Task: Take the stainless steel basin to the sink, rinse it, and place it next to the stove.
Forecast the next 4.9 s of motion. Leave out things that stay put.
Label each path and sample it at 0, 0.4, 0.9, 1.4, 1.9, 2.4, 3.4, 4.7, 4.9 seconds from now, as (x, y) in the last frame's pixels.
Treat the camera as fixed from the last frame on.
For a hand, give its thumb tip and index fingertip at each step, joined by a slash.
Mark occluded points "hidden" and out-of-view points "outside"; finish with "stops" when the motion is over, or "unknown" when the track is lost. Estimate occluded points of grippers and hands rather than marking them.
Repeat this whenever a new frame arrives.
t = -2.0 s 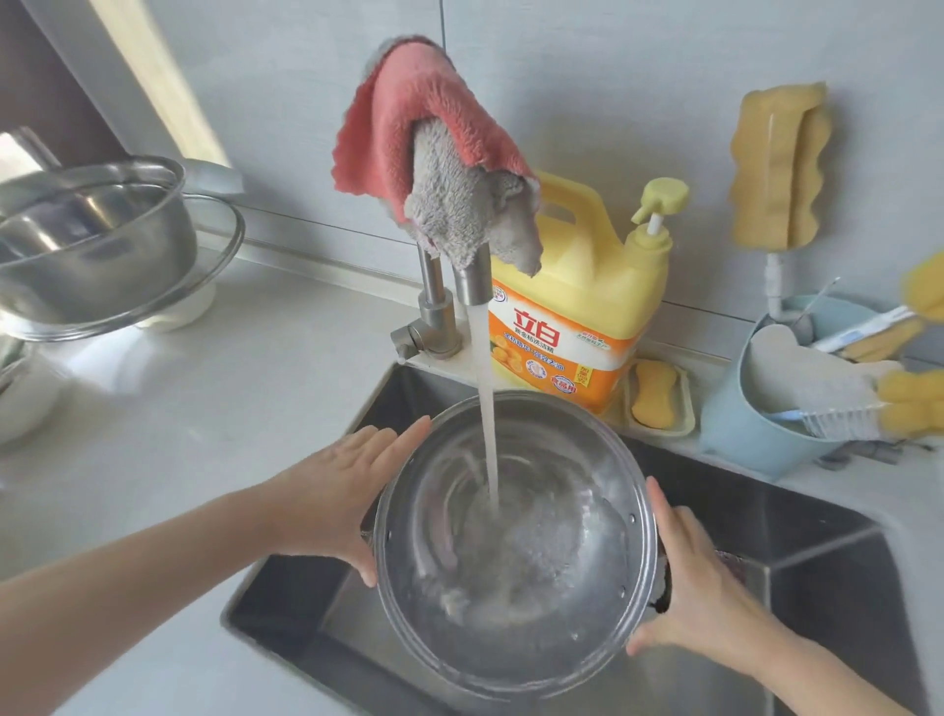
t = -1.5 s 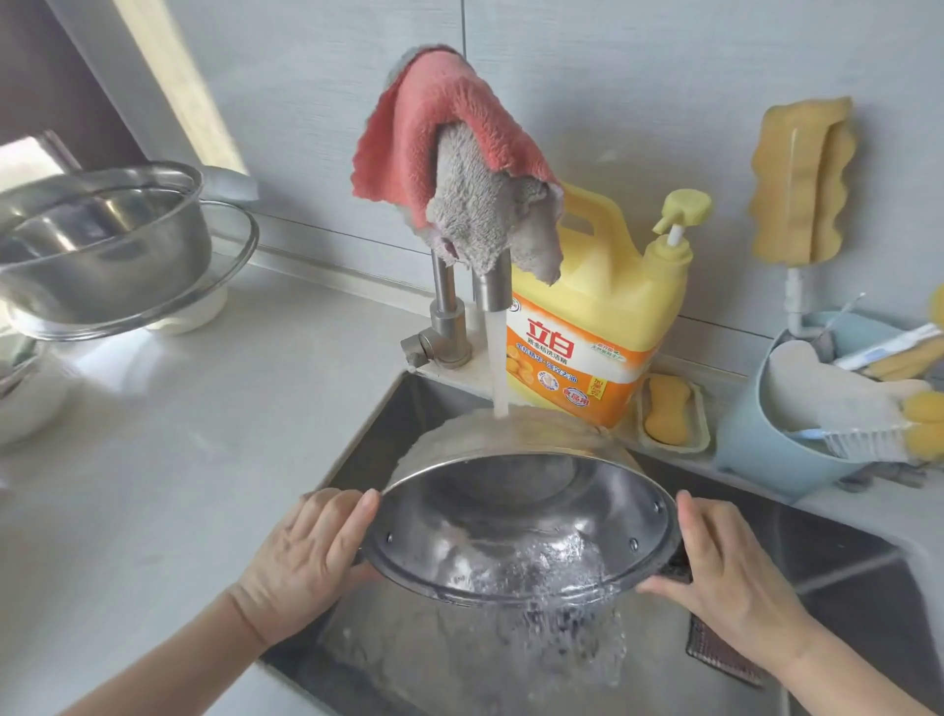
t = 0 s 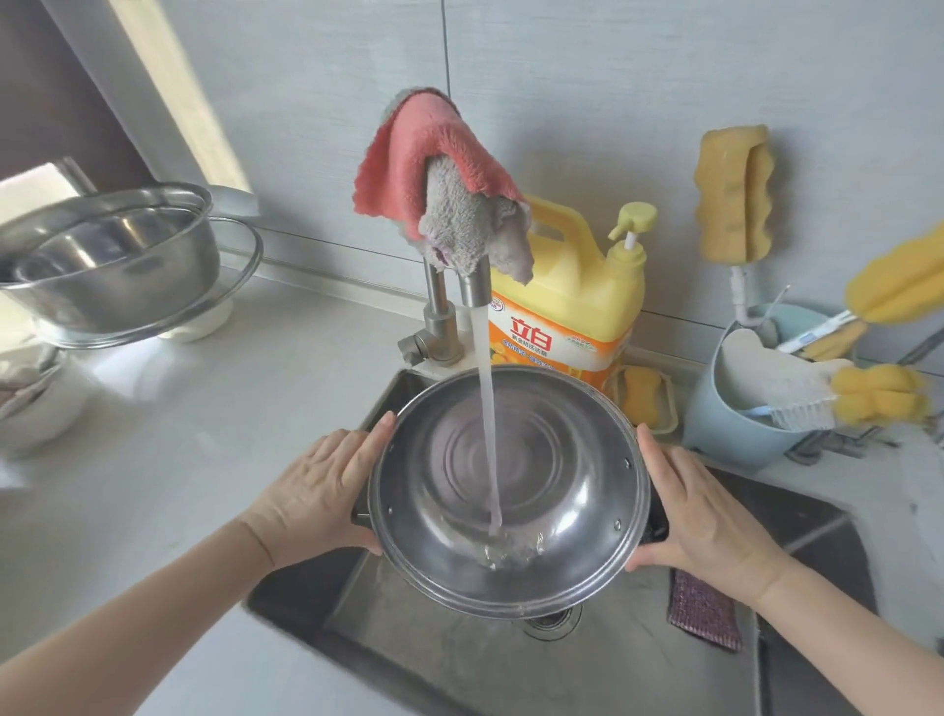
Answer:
stainless steel basin with black handles: (509, 490) (530, 561) (515, 557) (529, 542) (545, 535) (534, 568) (498, 492) (659, 459) (706, 500)
left hand: (393, 550)/(386, 401) (412, 599)/(428, 441) (403, 563)/(459, 416) (415, 579)/(431, 420) (421, 584)/(428, 431) (415, 604)/(443, 447) (393, 536)/(373, 459) (420, 504)/(340, 432) (446, 533)/(385, 479)
right hand: (623, 583)/(642, 413) (654, 635)/(639, 455) (606, 681)/(646, 501) (632, 647)/(669, 465) (659, 632)/(691, 459) (660, 640)/(633, 461) (629, 560)/(630, 420) (836, 554)/outside (926, 589)/outside

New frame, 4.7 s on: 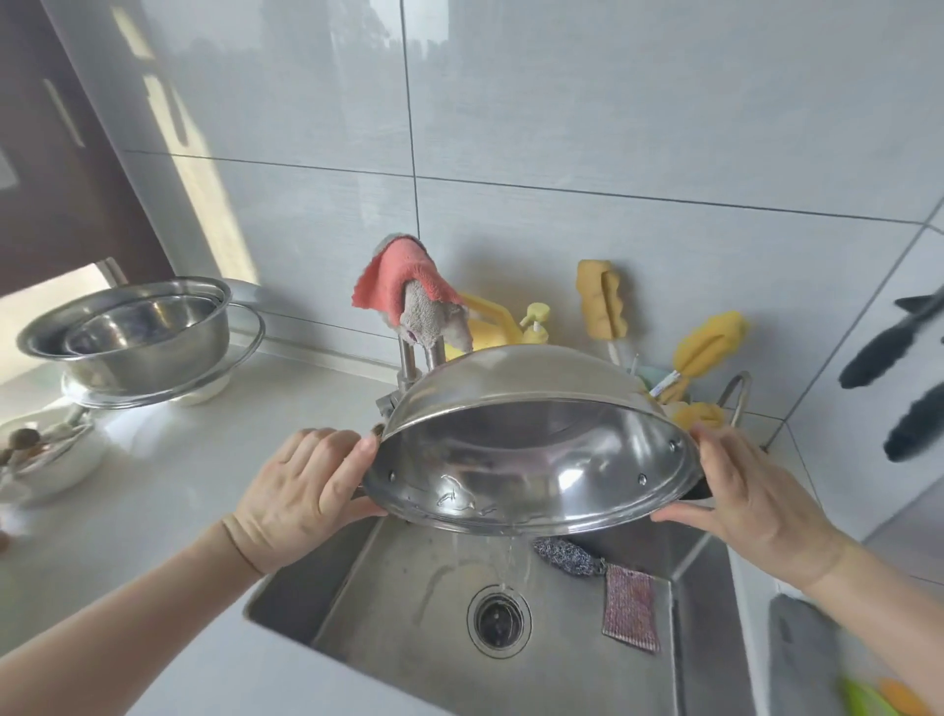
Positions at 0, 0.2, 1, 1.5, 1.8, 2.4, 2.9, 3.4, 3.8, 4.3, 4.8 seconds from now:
stainless steel basin with black handles: (531, 443) (551, 459) (549, 531) (592, 607) (585, 618) (560, 637) (562, 638) (559, 638) (552, 657) (541, 653) (540, 657)
left hand: (400, 486)/(370, 419) (417, 503)/(390, 439) (446, 575)/(425, 468) (490, 679)/(483, 533) (497, 662)/(492, 538) (489, 668)/(483, 559) (454, 588)/(437, 560) (409, 440)/(379, 414) (411, 425)/(406, 424) (408, 423)/(401, 424) (446, 579)/(435, 511)
right hand: (648, 508)/(691, 400) (671, 508)/(716, 409) (672, 602)/(666, 449) (699, 664)/(681, 518) (687, 683)/(665, 541) (672, 682)/(629, 574) (669, 666)/(637, 566) (688, 671)/(634, 598) (654, 698)/(626, 581) (641, 708)/(617, 584) (639, 708)/(619, 587)

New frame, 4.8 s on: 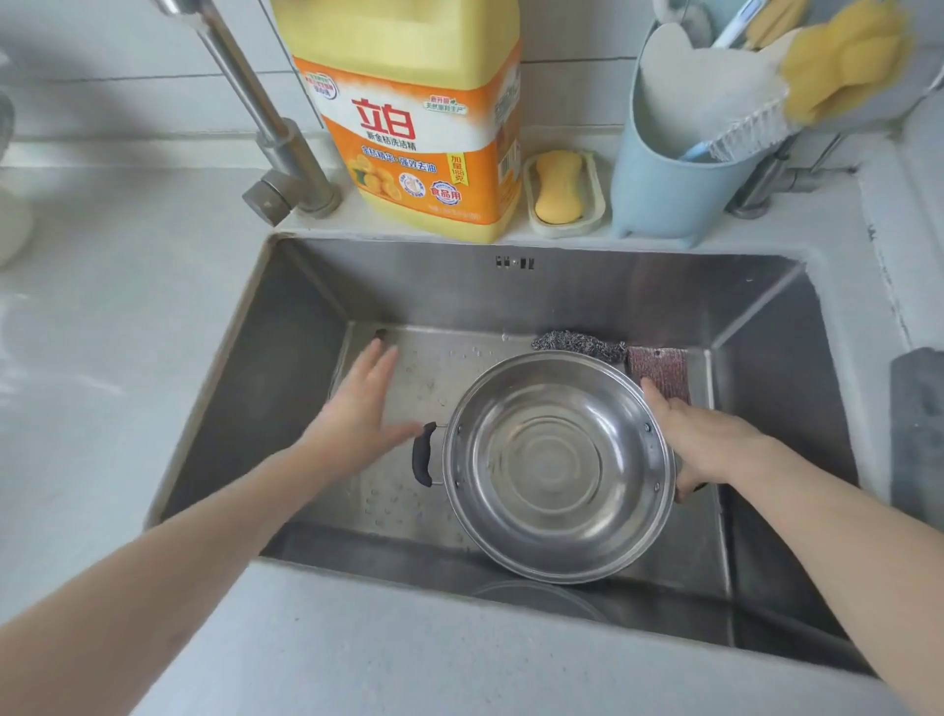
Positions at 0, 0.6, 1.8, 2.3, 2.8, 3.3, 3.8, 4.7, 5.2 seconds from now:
stainless steel basin with black handles: (558, 466) (556, 466) outside hidden hidden hidden (719, 240) outside hidden
left hand: (420, 419)/(386, 338) (474, 500)/(460, 401) unknown

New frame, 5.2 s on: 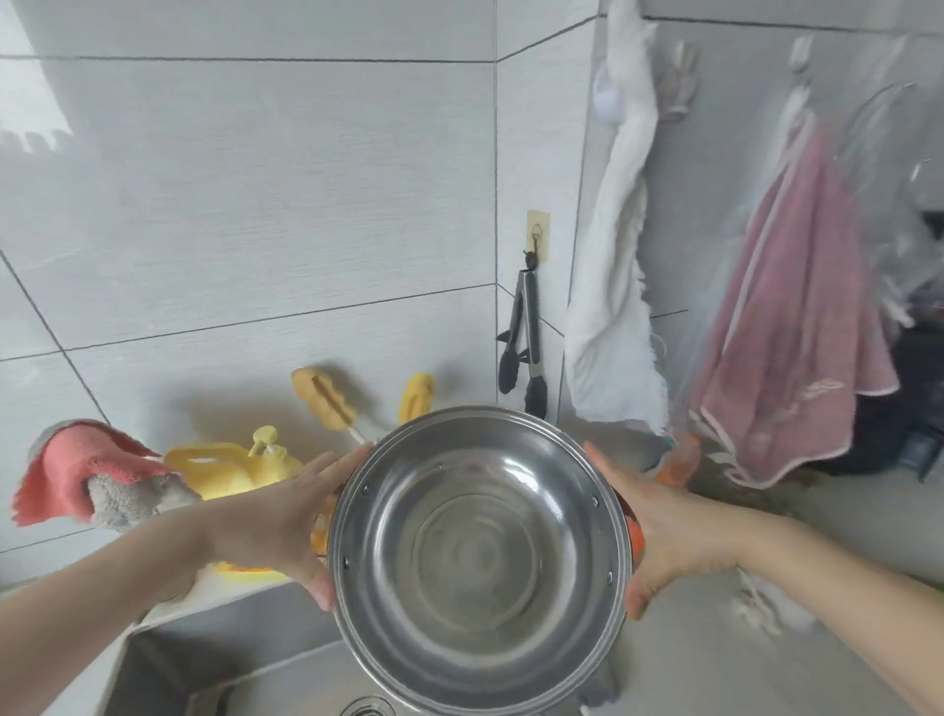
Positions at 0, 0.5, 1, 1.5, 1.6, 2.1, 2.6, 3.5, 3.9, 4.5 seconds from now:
stainless steel basin with black handles: (479, 562) outside hidden hidden hidden hidden hidden hidden hidden hidden
left hand: (346, 613)/(387, 437) outside/(881, 564) unknown
right hand: (622, 626)/(581, 434) outside unknown

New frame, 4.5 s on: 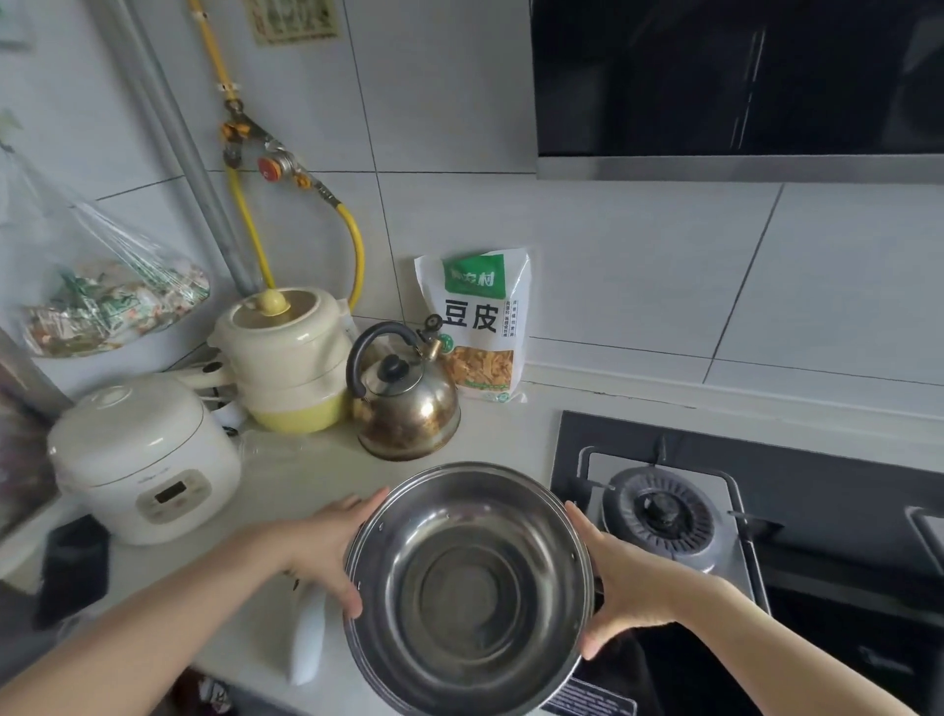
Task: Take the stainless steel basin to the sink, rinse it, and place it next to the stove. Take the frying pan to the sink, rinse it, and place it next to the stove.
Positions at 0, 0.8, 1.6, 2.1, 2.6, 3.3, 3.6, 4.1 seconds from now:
stainless steel basin with black handles: (469, 590) (452, 556) (448, 553) (448, 554) (449, 556) (498, 535) hidden hidden
left hand: (369, 616)/(384, 479) (373, 572)/(392, 458) (373, 570)/(384, 461) (388, 547)/(386, 461) (416, 546)/(408, 455) (824, 654)/(772, 493) outside unknown
right hand: (575, 663)/(562, 489) (546, 626)/(559, 478) (539, 615)/(555, 490) (539, 613)/(559, 496) (570, 602)/(603, 499) outside unknown

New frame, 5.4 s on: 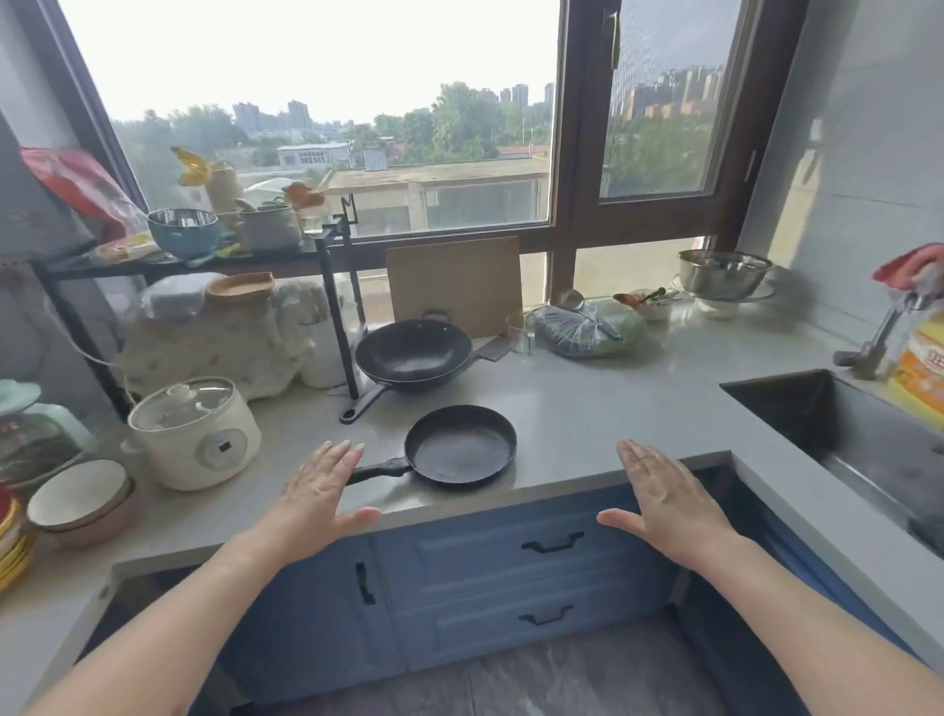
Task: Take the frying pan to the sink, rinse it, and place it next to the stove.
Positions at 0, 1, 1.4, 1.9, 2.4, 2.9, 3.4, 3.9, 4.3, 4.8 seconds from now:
small black frying pan: (460, 446) (460, 446) (460, 446) (460, 446) (461, 445) (468, 444) (503, 437) (516, 422) (517, 427) (521, 428)
left hand: (380, 506)/(358, 437) (423, 432)/(409, 412) (431, 452)/(412, 425) (420, 477)/(398, 431) (428, 477)/(409, 428) (435, 475)/(425, 419) (467, 462)/(465, 406) (490, 423)/(476, 405) (486, 412)/(476, 397) (491, 411)/(479, 397)
right hand: (596, 508)/(625, 434) (511, 428)/(529, 390) (514, 457)/(514, 406) (510, 463)/(509, 408) (507, 464)/(497, 415) (509, 467)/(510, 417) (541, 465)/(553, 413) (550, 459)/(566, 410) (544, 457)/(576, 410) (542, 466)/(575, 410)

